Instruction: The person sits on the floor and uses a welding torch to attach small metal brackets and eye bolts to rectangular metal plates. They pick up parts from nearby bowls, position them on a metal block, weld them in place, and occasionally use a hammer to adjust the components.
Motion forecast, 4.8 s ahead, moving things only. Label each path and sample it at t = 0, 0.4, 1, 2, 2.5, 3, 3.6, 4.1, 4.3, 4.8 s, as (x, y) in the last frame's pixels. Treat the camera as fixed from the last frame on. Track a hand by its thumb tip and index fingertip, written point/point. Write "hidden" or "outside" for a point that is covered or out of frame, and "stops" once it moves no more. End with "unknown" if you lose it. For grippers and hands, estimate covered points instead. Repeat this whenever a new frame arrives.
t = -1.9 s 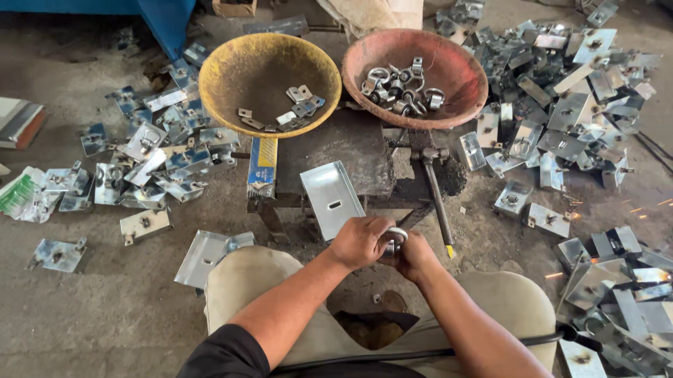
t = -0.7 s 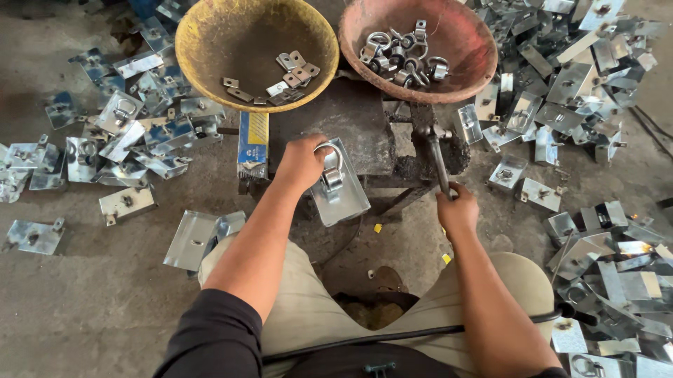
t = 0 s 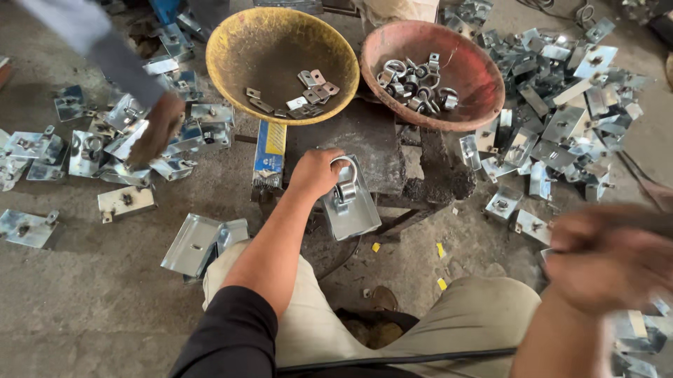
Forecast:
rectangular slotted metal plate: (348, 202) (351, 205) (351, 203) (349, 204) (359, 186) (354, 158) (351, 162) (347, 159) stops
metal ring with bracket: (344, 181) (345, 180) (346, 182) (342, 186) (354, 179) (357, 156) (353, 156) (348, 153) stops
metal-handled hammer: (620, 218) (387, 231) (493, 261) (389, 216) (444, 199) (449, 188) (451, 195) stops
black welding electrode holder with cable: (570, 341) (570, 341) (570, 341) (570, 341) (570, 341) (570, 341) (570, 341) (569, 324) (591, 273) (466, 221)
left hand: (344, 164)/(343, 155) (346, 166)/(345, 160) (351, 166)/(345, 158) (338, 169)/(328, 161) (349, 168)/(343, 167) (357, 172)/(355, 154) (352, 158)/(351, 152) (343, 150)/(344, 147) stops
right hand: (639, 242)/(601, 233) (399, 261)/(400, 251) (444, 244)/(446, 237) (399, 255)/(408, 237) (449, 234)/(454, 215) (436, 224)/(453, 200) (565, 343)/(562, 350) (580, 320)/(555, 314) (602, 273)/(566, 262) (416, 230)/(443, 219)

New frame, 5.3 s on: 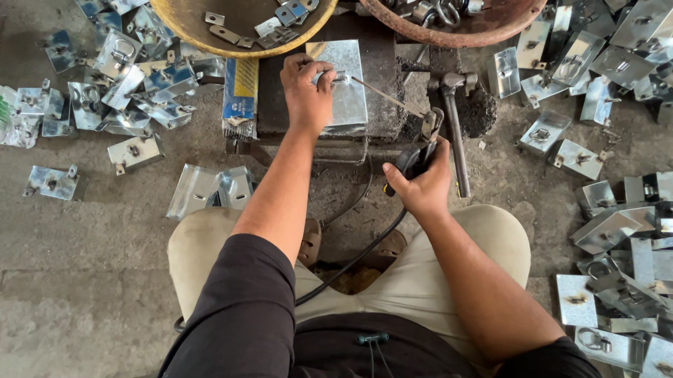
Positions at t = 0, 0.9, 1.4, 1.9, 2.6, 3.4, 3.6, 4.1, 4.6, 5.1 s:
rectangular slotted metal plate: (338, 84) (338, 81) (338, 80) (337, 81) (337, 83) (328, 94) (325, 96) (334, 95) (341, 88) (329, 106)
metal ring with bracket: (340, 79) hidden hidden hidden (340, 77) (331, 87) (328, 88) (333, 118) (335, 107) (329, 102)
black welding electrode holder with cable: (416, 156) (411, 153) (406, 154) (407, 152) (444, 148) (505, 193) (525, 206) (560, 229) (522, 225) (545, 212)
left hand: (333, 75)/(331, 72) (330, 75)/(326, 68) (331, 74)/(328, 66) (324, 76)/(327, 65) (333, 74)/(330, 70) (368, 137)/(304, 111) (358, 138)/(301, 109) (300, 144)/(363, 138) (296, 125)/(337, 121) (285, 142)/(274, 79)
right hand: (388, 165)/(424, 137) (382, 166)/(415, 140) (375, 169)/(409, 139) (375, 167)/(413, 138) (411, 151)/(443, 134) (459, 144)/(487, 138) (475, 150)/(503, 146) (527, 161)/(533, 171) (488, 163)/(491, 175) (491, 161)/(522, 155)

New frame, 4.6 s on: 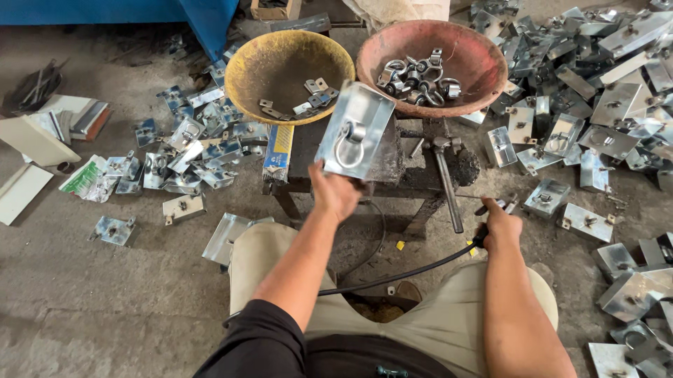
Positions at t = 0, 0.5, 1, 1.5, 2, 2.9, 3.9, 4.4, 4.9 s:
rectangular slotted metal plate: (354, 130) (347, 149) stops
black welding electrode holder with cable: (494, 223) (493, 202) (420, 189) (408, 188) (408, 186) (411, 183) (435, 175) (365, 204) (352, 205)
left hand: (321, 157)/(353, 158) (313, 176)/(308, 131) (315, 175)/(312, 132) (318, 174)/(315, 130) (314, 169)/(311, 130) (314, 175)/(308, 138) (319, 173)/(308, 108) (369, 249)/(368, 233) (369, 255)/(373, 235)
right hand: (485, 198)/(490, 210) (481, 191)/(508, 186) (401, 197)/(429, 173) (389, 196)/(418, 168) (391, 194)/(408, 172) (392, 191)/(412, 171) (437, 173)/(442, 157) (363, 211)/(373, 191) (351, 212)/(356, 193)

